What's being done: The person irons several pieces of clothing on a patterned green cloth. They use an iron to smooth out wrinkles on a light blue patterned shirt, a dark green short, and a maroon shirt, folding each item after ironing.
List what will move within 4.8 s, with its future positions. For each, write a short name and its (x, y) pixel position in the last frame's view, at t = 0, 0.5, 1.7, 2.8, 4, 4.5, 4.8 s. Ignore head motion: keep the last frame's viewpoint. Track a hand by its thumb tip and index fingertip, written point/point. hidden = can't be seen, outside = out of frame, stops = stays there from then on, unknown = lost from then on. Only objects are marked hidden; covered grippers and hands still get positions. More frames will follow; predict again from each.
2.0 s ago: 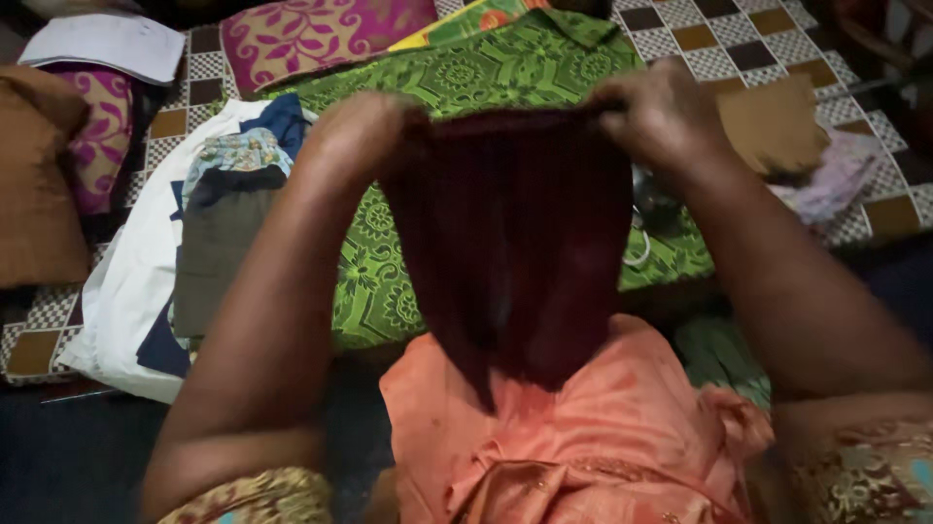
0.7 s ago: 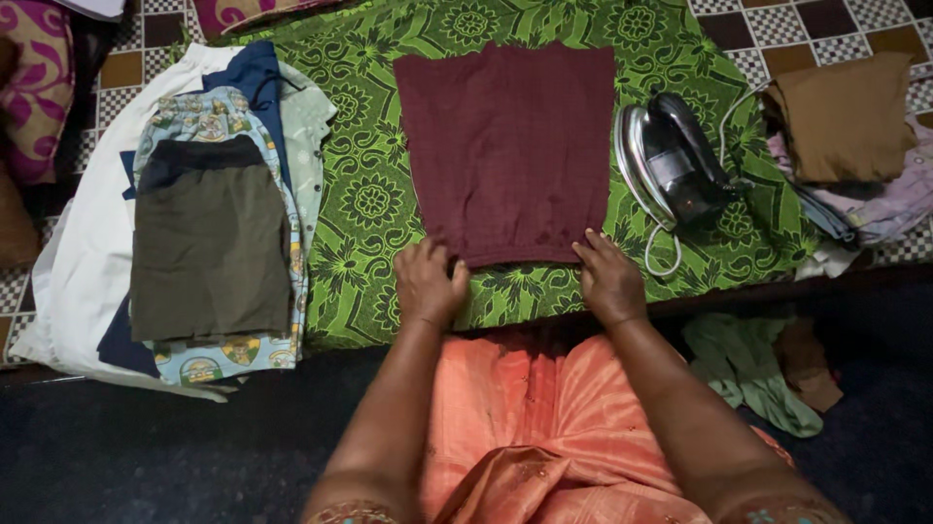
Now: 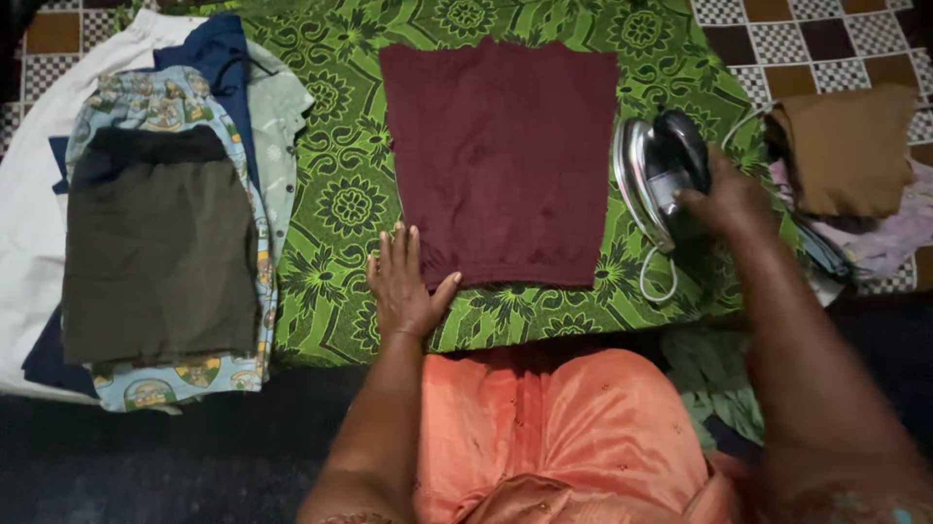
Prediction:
black and chrome clothes iron: (663, 182) (671, 195) (571, 175) (604, 184) (597, 119) (606, 109) (605, 120)
left hand: (457, 274)/(409, 228) (459, 275)/(411, 227) (528, 308)/(528, 267) stops
right hand: (684, 194)/(725, 136) (684, 200)/(722, 144) (570, 168)/(571, 120) (603, 164)/(605, 110) (603, 96)/(596, 41) (614, 81)/(608, 29) (616, 91)/(605, 36)

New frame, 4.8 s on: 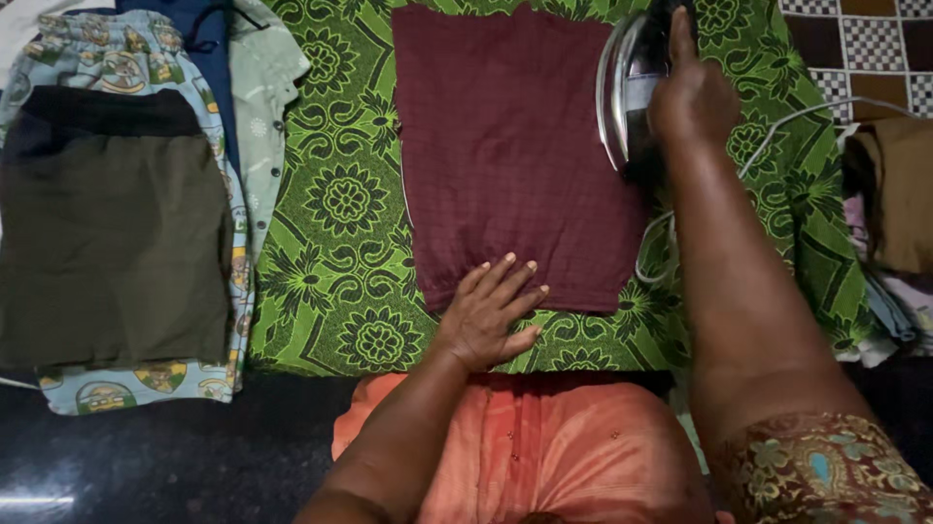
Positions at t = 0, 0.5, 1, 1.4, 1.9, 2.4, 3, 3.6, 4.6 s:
black and chrome clothes iron: (643, 92) (619, 88) (592, 93) (588, 94) (585, 113) (588, 131) (616, 111) (640, 133) (628, 159)
right hand: (680, 81)/(684, 8) (648, 74)/(669, 2) (618, 92)/(617, 23) (610, 76)/(604, 6) (613, 108)/(605, 39) (610, 131)/(607, 63) (644, 102)/(648, 31) (675, 125)/(684, 55) (653, 162)/(665, 93)

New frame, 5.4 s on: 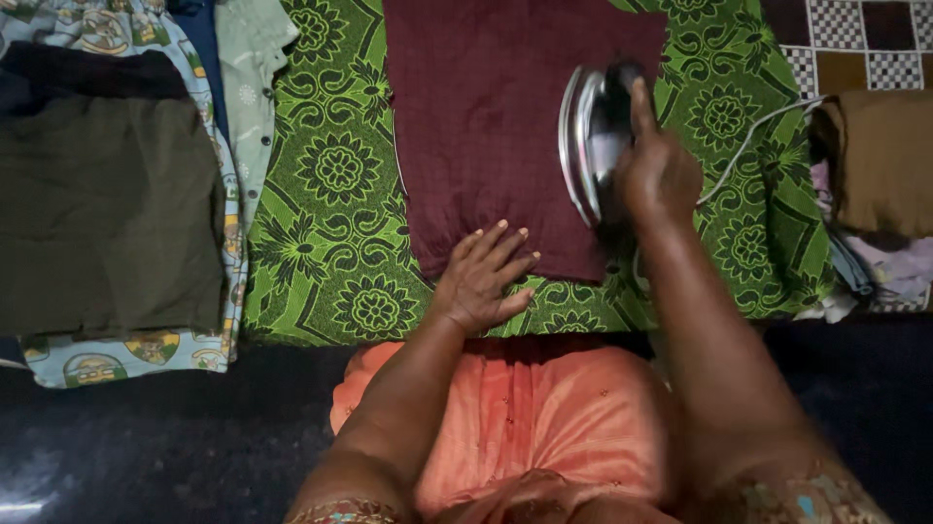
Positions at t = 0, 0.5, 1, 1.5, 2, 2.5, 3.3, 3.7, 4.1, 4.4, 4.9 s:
black and chrome clothes iron: (605, 148) (615, 80) (629, 146) (670, 207) (629, 171) (647, 27) (696, 197) (701, 212) (700, 225) (656, 222) (435, 187)
left hand: (531, 293)/(534, 254) (532, 294)/(536, 252) (531, 297)/(535, 255) (531, 295)/(535, 254) (527, 291)/(532, 251) (528, 291)/(531, 249) (526, 294)/(531, 252) (482, 271)/(469, 223) (428, 254)/(410, 199) (428, 251)/(414, 201) (436, 251)/(407, 230)
right hand: (634, 149)/(640, 80) (645, 65)/outside (657, 152)/(670, 80) (691, 223)/(720, 159) (654, 191)/(671, 127) (687, 17)/outside (718, 208)/(750, 148) (723, 214)/(780, 154) (710, 217)/(759, 150) (675, 217)/(716, 136) (450, 175)/(433, 104)

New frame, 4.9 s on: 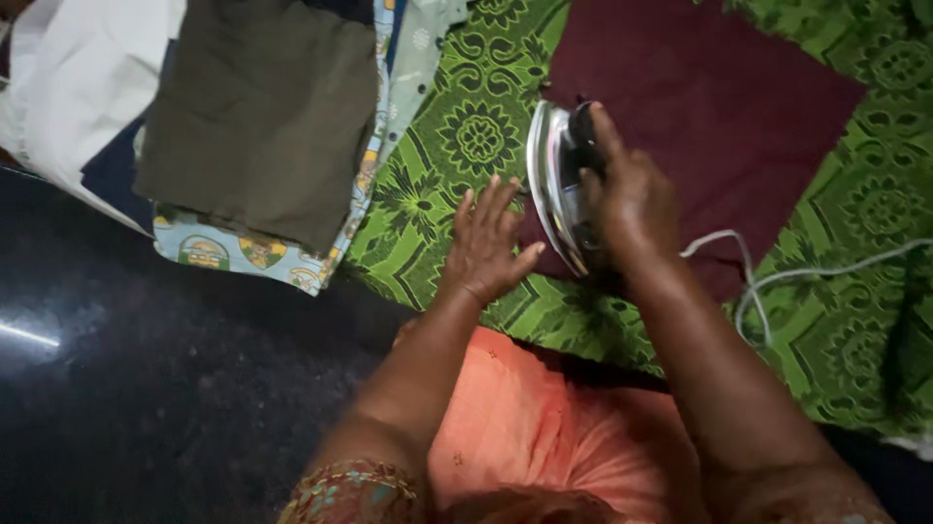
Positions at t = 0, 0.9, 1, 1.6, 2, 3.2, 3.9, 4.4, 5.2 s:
black and chrome clothes iron: (573, 186) (583, 157) (586, 142) (600, 63) (598, 51) (629, 70) (638, 176) (658, 52) (673, 205)
left hand: (541, 247)/(517, 219) (539, 247)/(515, 222) (539, 246)/(516, 223) (537, 240)/(517, 227) (535, 240)/(522, 213) (534, 243)/(547, 203) (530, 243)/(538, 205) stops
right hand: (591, 179)/(604, 108) (626, 180)/(626, 104) (627, 165)/(628, 88) (638, 73)/outside (640, 46)/outside (670, 61)/outside (673, 189)/(688, 124) (704, 58)/outside (707, 224)/(723, 158)

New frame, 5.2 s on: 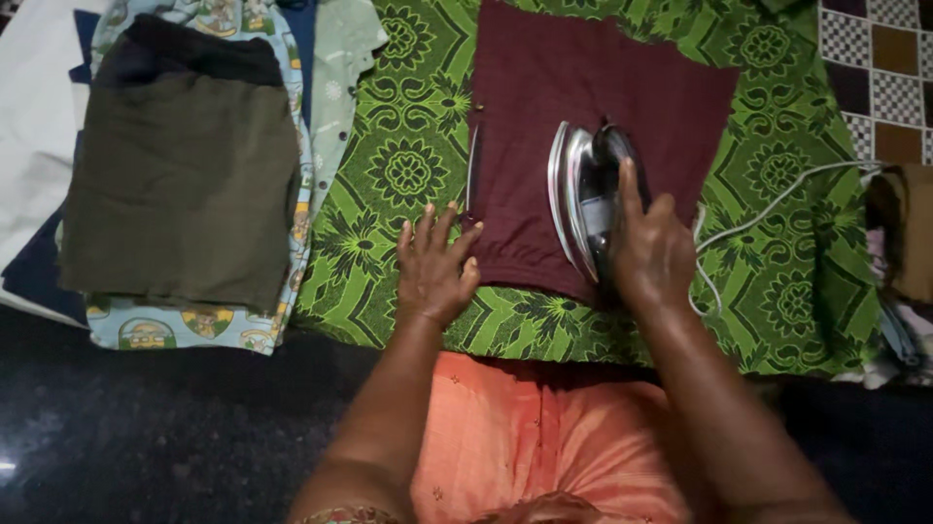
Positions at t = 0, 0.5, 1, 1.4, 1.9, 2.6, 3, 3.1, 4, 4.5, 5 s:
maroon shorts: (598, 153) (598, 153) (598, 153) (598, 153) (598, 153) (598, 153) (598, 153) (595, 155) (605, 195) (608, 281) (676, 504)
black and chrome clothes iron: (595, 204) (603, 81) (592, 66) (580, 146) (634, 163) (791, 202) (806, 208) stops
left hand: (469, 261)/(474, 223) (467, 260)/(471, 222) (466, 260)/(472, 221) (467, 259)/(473, 222) (465, 262)/(470, 224) (464, 257)/(469, 219) (476, 257)/(471, 216) (489, 272)/(481, 227) (501, 270)/(514, 257) (493, 356)/(530, 333) outside
right hand: (630, 215)/(629, 154) (635, 88)/(643, 22) (625, 67)/(626, 5) (613, 152)/(607, 87) (673, 166)/(679, 105) (811, 198)/(872, 152) (596, 293)/(615, 262) (590, 296)/(611, 266) (626, 328)/(632, 319) (692, 393)/(701, 378) outside

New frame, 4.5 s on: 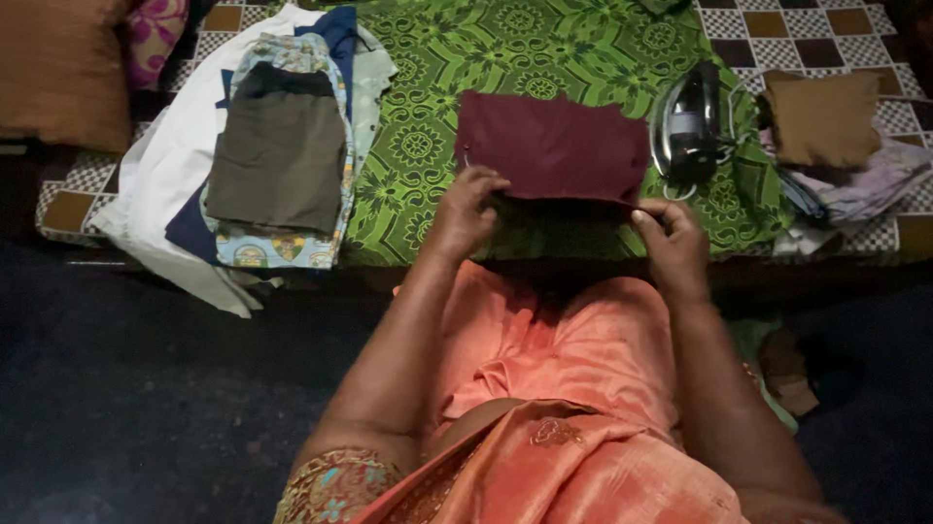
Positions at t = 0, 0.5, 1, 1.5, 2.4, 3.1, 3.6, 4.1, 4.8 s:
maroon shorts: (553, 153) (593, 193) (599, 221) (621, 195) (618, 290) (560, 326) (558, 270) (583, 288) (533, 228)
left hand: (487, 209)/(506, 182) (521, 95)/(513, 81) (576, 117)/outside (544, 110)/(571, 85) (618, 165)/(635, 176) (553, 293)/(545, 263) (533, 254)/(625, 193) (621, 246)/(677, 200) (543, 117)/(584, 22)
right hand: (636, 217)/(640, 207) (707, 219)/(719, 184) (767, 229)/(772, 181) (799, 189)/(810, 183) (752, 411)/(733, 408) (568, 436)/(537, 421) (612, 383)/(580, 373) (667, 241)/(718, 203) (592, 305)/(579, 290)

